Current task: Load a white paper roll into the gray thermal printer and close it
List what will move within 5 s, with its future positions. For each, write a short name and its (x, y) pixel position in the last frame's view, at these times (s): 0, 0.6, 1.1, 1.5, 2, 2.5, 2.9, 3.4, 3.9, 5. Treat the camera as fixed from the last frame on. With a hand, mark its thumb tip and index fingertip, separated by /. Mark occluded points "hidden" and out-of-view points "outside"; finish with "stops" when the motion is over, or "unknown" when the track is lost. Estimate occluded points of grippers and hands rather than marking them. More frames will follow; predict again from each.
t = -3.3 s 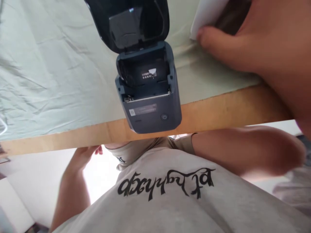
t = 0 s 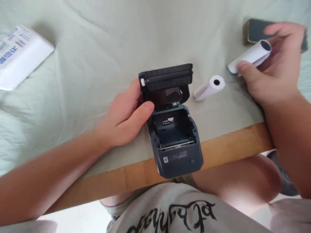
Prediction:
gray thermal printer: (173, 133) (177, 135) (180, 137) (177, 133) (171, 134) (183, 112) (184, 115) (184, 112) (181, 107) (187, 109)
white paper roll with wide core: (250, 57) (177, 128) (189, 121) stops
right hand: (232, 64)/(257, 33) (184, 135)/(180, 146) unknown

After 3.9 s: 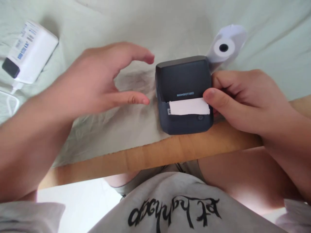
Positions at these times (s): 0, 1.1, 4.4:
left hand: (160, 105)/(154, 61) (173, 93)/(169, 64) (161, 91)/(167, 20)
right hand: (191, 95)/(216, 105) (198, 102)/(221, 104) (211, 76)/(213, 48)

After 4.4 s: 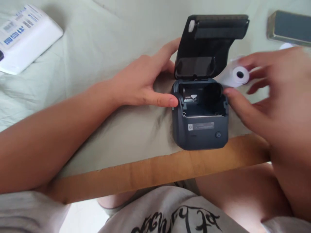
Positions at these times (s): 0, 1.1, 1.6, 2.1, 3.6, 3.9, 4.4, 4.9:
white paper roll with narrow core: (233, 76) (237, 93) (232, 95) (207, 91) (208, 129) (211, 129) stops
left hand: (186, 104)/(188, 40) (190, 100)/(188, 38) (183, 101)/(182, 41) (182, 104)/(187, 42) (175, 81)/(187, 56) (199, 93)/(188, 66) (199, 104)/(193, 79) (193, 118)/(189, 74)
right hand: (224, 95)/(227, 72) (222, 106)/(225, 81) (221, 104)/(215, 84) (217, 93)/(214, 95) (194, 94)/(202, 93) (192, 92)/(212, 97) (207, 105)/(258, 112) (214, 103)/(242, 118)

